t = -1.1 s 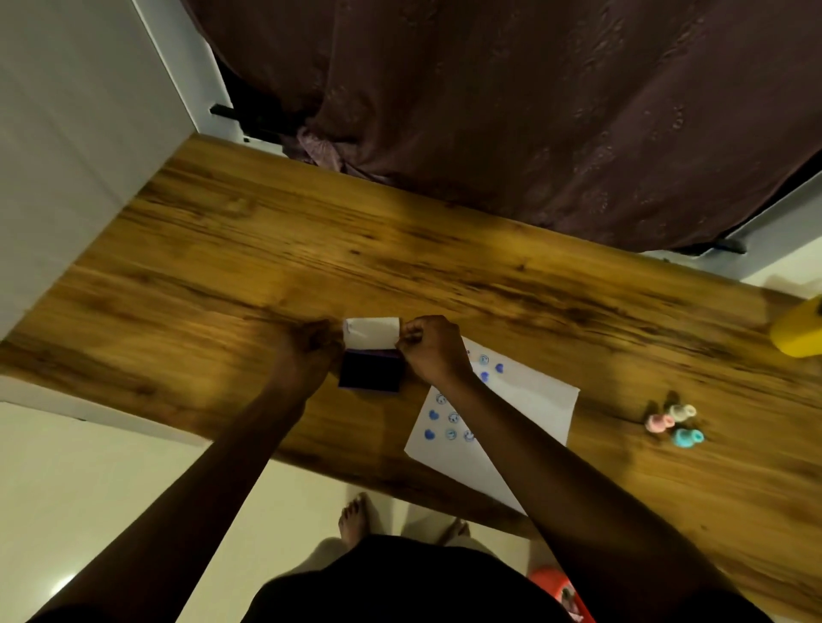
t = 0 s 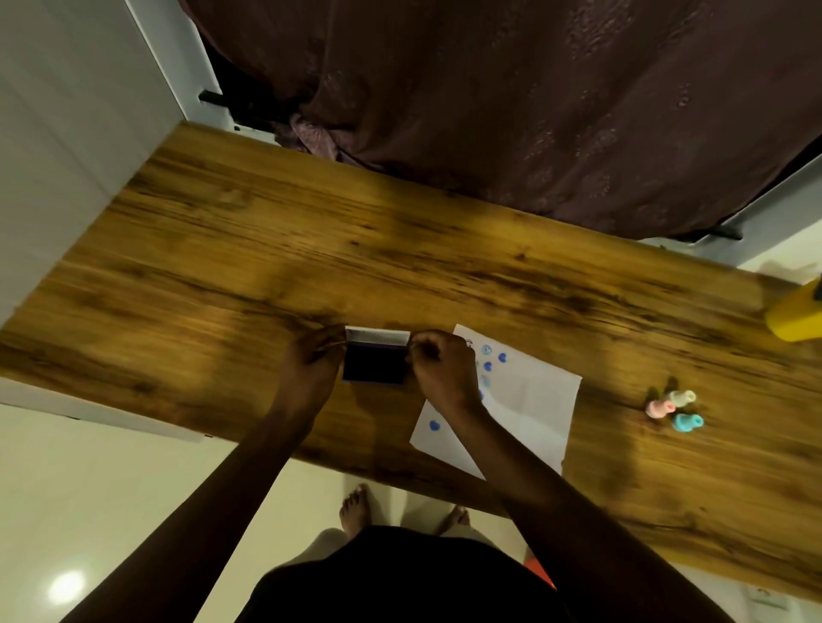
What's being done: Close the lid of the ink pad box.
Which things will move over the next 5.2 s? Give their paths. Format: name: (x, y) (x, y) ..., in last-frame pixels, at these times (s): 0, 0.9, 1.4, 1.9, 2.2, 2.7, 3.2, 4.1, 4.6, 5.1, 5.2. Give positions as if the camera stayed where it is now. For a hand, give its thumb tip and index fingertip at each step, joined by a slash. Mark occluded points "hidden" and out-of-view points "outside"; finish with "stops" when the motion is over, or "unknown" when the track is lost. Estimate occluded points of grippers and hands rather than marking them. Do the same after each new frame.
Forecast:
ink pad box with white lid: (376, 358) (375, 365) (378, 371) (378, 376) (379, 375) (379, 374) (378, 374) (402, 368) (504, 365) (604, 360) (613, 357)
left hand: (343, 346)/(356, 329) (343, 373)/(344, 352) (354, 378)/(350, 356) (358, 379)/(353, 359) (356, 380)/(352, 359) (354, 377)/(355, 352) (352, 372)/(346, 350) (373, 363)/(365, 347) (479, 350)/(478, 342) (580, 343)/(576, 336) (590, 343)/(589, 337)
right hand: (417, 342)/(409, 339) (403, 366)/(406, 347) (401, 370)/(405, 354) (400, 373)/(407, 359) (401, 372)/(405, 359) (399, 371)/(406, 349) (403, 364)/(412, 348) (432, 357)/(437, 348) (539, 369)/(541, 363) (635, 366)/(642, 359) (645, 363)/(650, 356)

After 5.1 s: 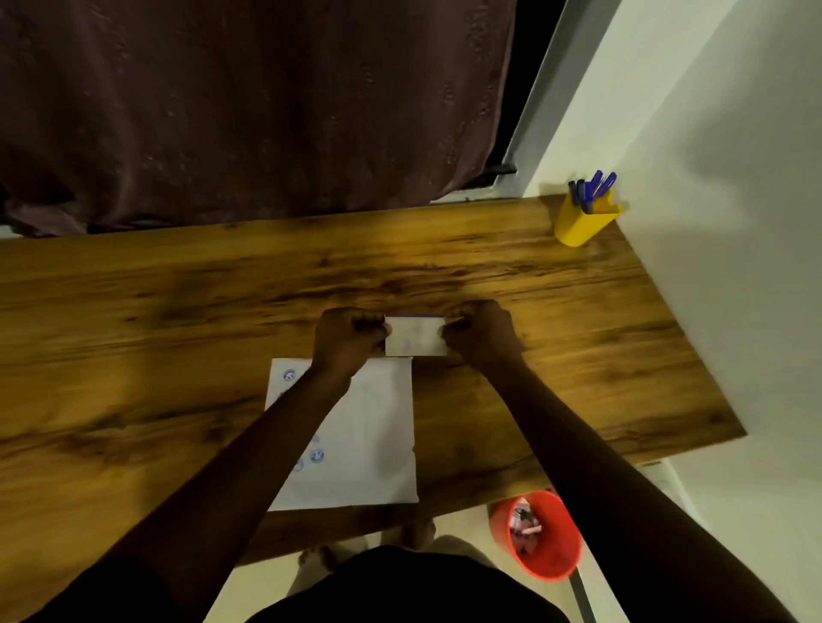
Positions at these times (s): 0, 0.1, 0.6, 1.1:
ink pad box with white lid: (416, 335) (425, 329) (439, 316) (439, 317)
left hand: (387, 329)/(383, 323) (399, 324)/(396, 319) (415, 310)/(412, 312) (411, 309)/(406, 312)
right hand: (444, 329)/(450, 319) (453, 322)/(458, 313) (471, 308)/(470, 304) (469, 307)/(469, 302)

